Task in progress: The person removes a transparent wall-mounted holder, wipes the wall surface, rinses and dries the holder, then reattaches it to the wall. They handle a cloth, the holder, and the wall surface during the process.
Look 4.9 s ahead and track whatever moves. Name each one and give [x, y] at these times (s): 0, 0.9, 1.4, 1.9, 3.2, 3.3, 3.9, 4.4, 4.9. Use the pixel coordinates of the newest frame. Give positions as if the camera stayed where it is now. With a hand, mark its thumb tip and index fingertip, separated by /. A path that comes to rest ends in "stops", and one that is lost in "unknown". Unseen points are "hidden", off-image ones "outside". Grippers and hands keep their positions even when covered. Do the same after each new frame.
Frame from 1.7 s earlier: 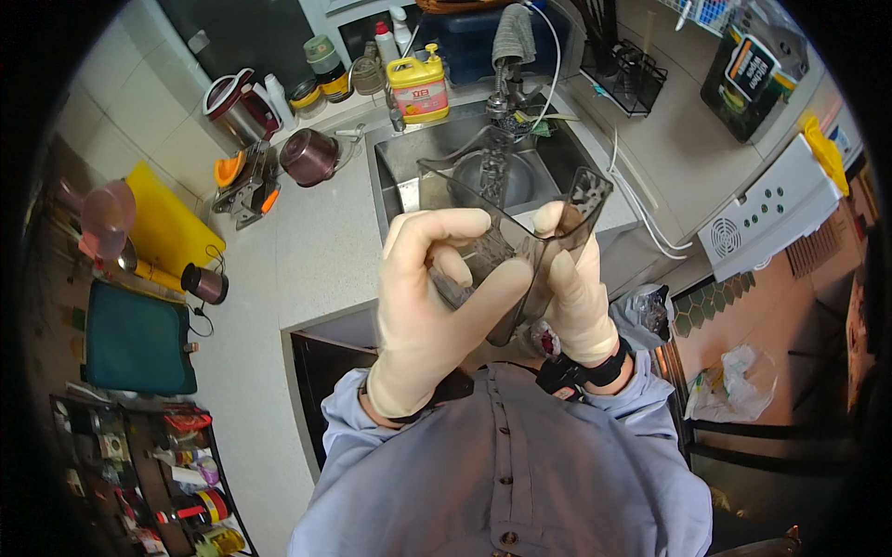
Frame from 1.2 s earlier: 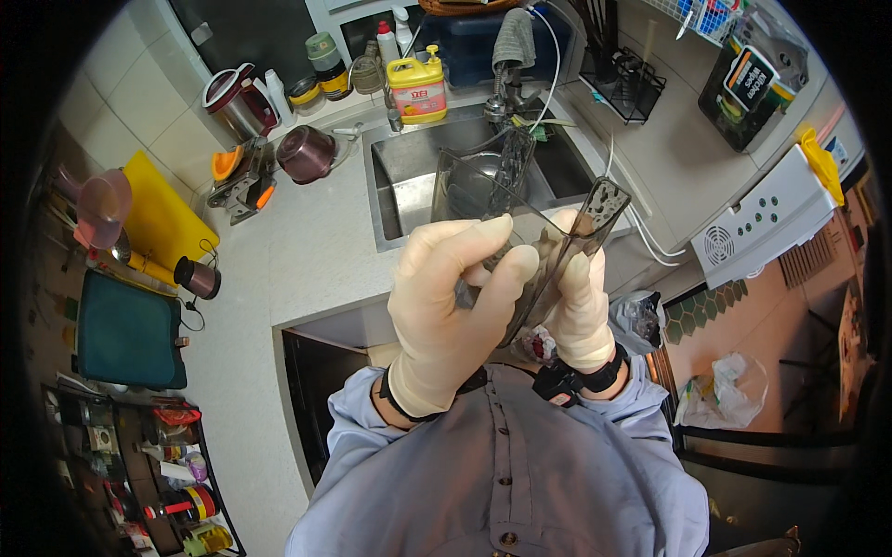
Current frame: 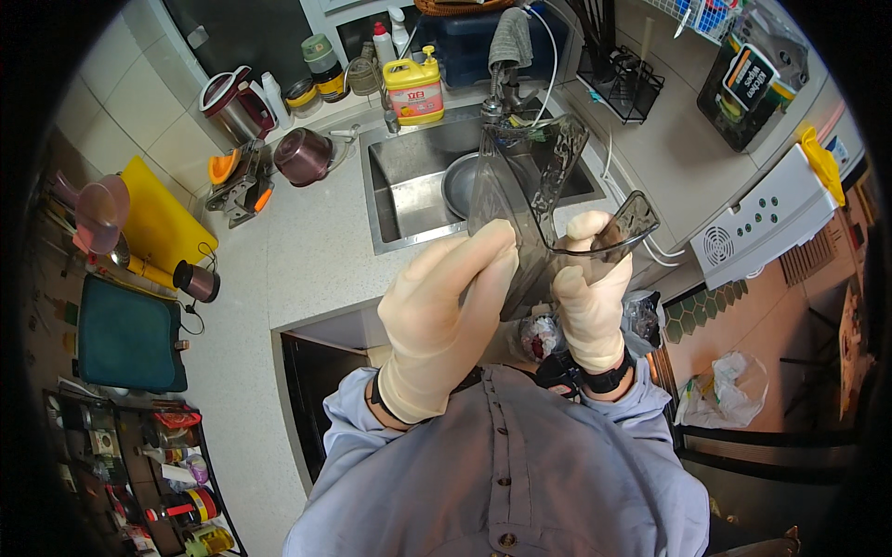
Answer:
smoky transparent plastic holder: [546, 223] [553, 235] [557, 239] [562, 244] [527, 288] [528, 288] [528, 294] [526, 297] [530, 292]
left hand: [500, 256]/[499, 232] [498, 275]/[499, 259] [492, 284]/[496, 270] [489, 293]/[493, 287] [488, 310]/[489, 294] [491, 308]/[489, 292] [482, 319]/[485, 302] [477, 320]/[484, 309] [487, 308]/[491, 292]
right hand: [564, 281]/[580, 224] [544, 308]/[580, 248] [532, 322]/[579, 266] [520, 333]/[578, 274] [550, 288]/[549, 280] [552, 289]/[550, 280] [534, 297]/[550, 289] [532, 300]/[548, 291] [537, 293]/[553, 281]

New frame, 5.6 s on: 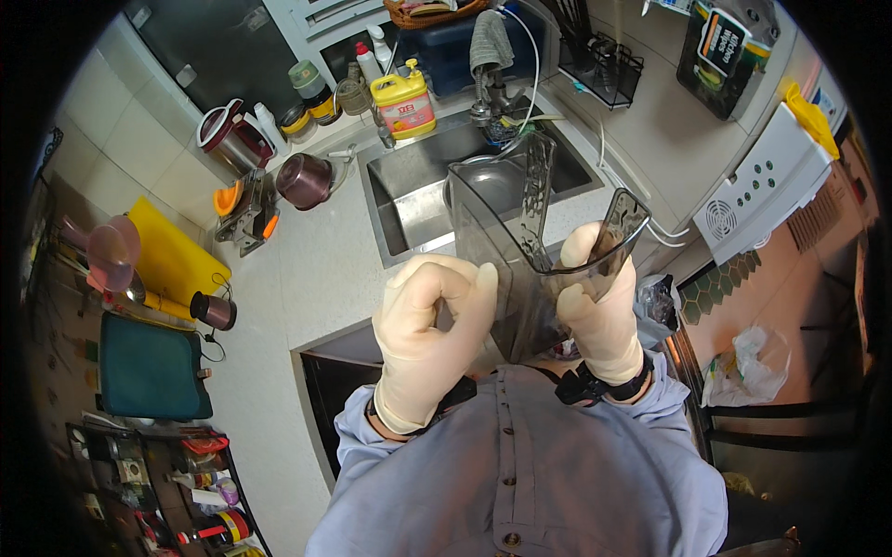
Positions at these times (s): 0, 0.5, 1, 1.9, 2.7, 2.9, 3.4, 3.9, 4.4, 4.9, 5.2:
smoky transparent plastic holder: [537, 251] [543, 252] [564, 232] [577, 262] [573, 249] [571, 252] [557, 254] [566, 241] [536, 263] [536, 269] [549, 266]
left hand: [486, 279]/[468, 296] [498, 286]/[508, 277] [507, 286]/[509, 268] [501, 345]/[506, 331] [488, 334]/[499, 318] [496, 331]/[499, 321] [505, 321]/[504, 313] [496, 303]/[494, 299] [511, 302]/[506, 295] [474, 285]/[461, 283] [436, 260]/[431, 270]
right hand: [546, 300]/[567, 248] [599, 266]/[573, 232] [560, 321]/[602, 260] [538, 372]/[603, 297] [534, 362]/[589, 284] [533, 357]/[591, 283] [541, 328]/[586, 273] [536, 343]/[587, 272] [586, 307]/[568, 257] [618, 233]/[561, 234] [624, 217]/[575, 230]

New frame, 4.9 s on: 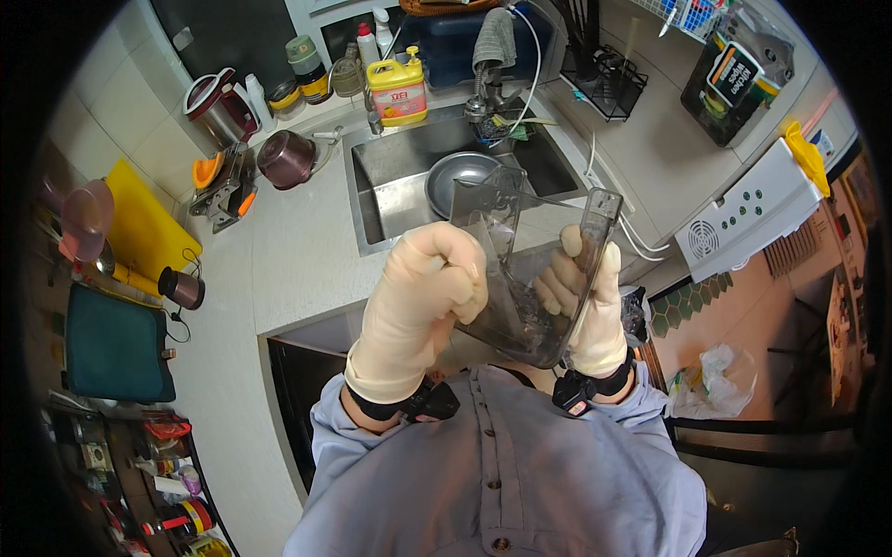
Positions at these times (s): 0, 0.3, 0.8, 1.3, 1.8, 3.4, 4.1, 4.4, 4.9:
smoky transparent plastic holder: [530, 272] [540, 269] [644, 309] [676, 400] [656, 432] hidden hidden hidden hidden
small white adhesive backing strip: hidden [452, 258] [534, 250] hidden hidden hidden hidden hidden hidden
left hand: [474, 283]/[462, 280] [436, 253]/[429, 264] [526, 253]/[526, 252] [540, 319]/[542, 321] [522, 338]/[521, 342] unknown
right hand: [616, 243]/[556, 239] [620, 229]/[568, 236] [697, 309]/[668, 306] [713, 404]/[695, 401] [689, 423]/[672, 442] unknown

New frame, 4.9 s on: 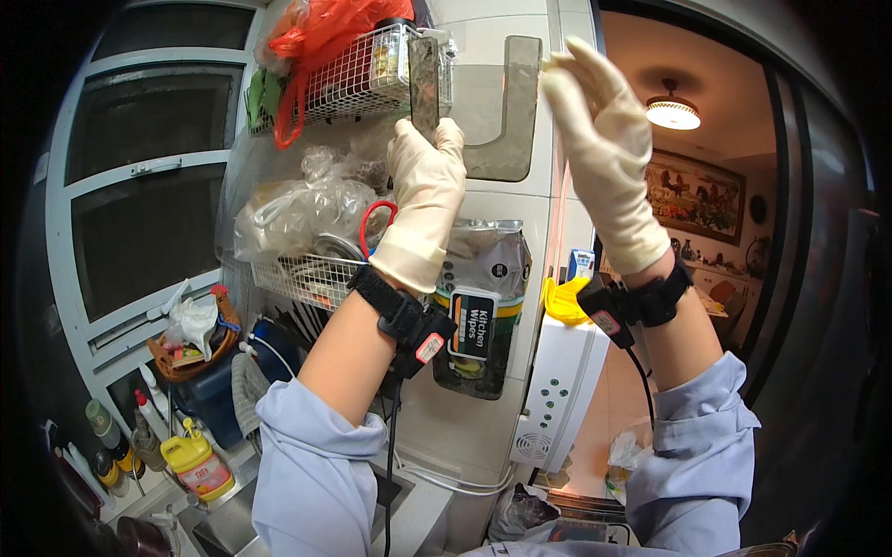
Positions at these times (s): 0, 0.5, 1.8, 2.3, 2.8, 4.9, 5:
left hand: [449, 119]/[407, 122] [476, 116]/[434, 124] [457, 131]/[440, 132] [458, 132]/[444, 132] [458, 134]/[440, 136] stops
right hand: [536, 92]/[559, 51] [502, 175]/[553, 104] [497, 166]/[546, 106] stops

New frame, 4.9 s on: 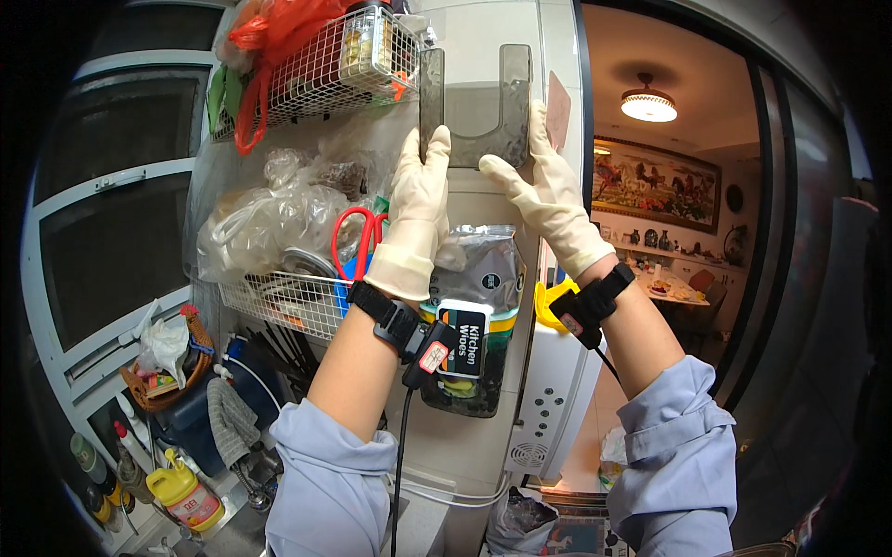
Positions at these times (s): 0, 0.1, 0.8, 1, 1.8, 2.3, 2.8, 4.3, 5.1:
left hand: [438, 131]/[414, 134] [438, 131]/[413, 134] [439, 129]/[421, 131] [438, 129]/[414, 130] [442, 129]/[428, 99] [438, 132]/[419, 100] [446, 128]/[423, 98] [460, 104]/[461, 94] [446, 114]/[450, 118]
right hand: [482, 167]/[537, 102] [482, 167]/[537, 102] [480, 165]/[535, 100] [480, 164]/[534, 99] [500, 139]/[522, 107] [495, 141]/[522, 114] [495, 117]/[533, 80] [497, 109]/[519, 69] [493, 109]/[517, 61]

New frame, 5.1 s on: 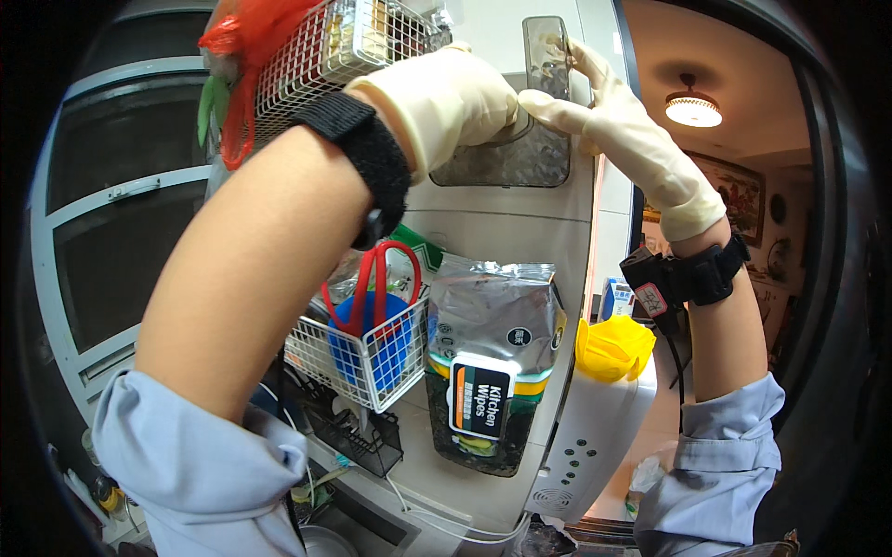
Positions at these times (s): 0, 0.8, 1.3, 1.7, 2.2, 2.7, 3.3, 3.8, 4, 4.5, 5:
left hand: [470, 114]/[476, 119] [476, 109]/[468, 113] [483, 114]/[476, 117] [492, 103]/[489, 116] [521, 98]/[496, 112] [492, 102]/[491, 109] [523, 154]/[477, 144] [530, 151]/[500, 128] [523, 159]/[497, 126] [523, 155]/[510, 145] [515, 108]/[505, 121]
right hand: [523, 104]/[553, 46] [585, 145]/[595, 125] [573, 141]/[581, 121] [568, 141]/[584, 125] [571, 142]/[588, 132] [573, 142]/[587, 137] [576, 141]/[585, 138] [569, 135]/[579, 122] [573, 138]/[584, 132] [571, 139]/[574, 129] [567, 140]/[576, 127]

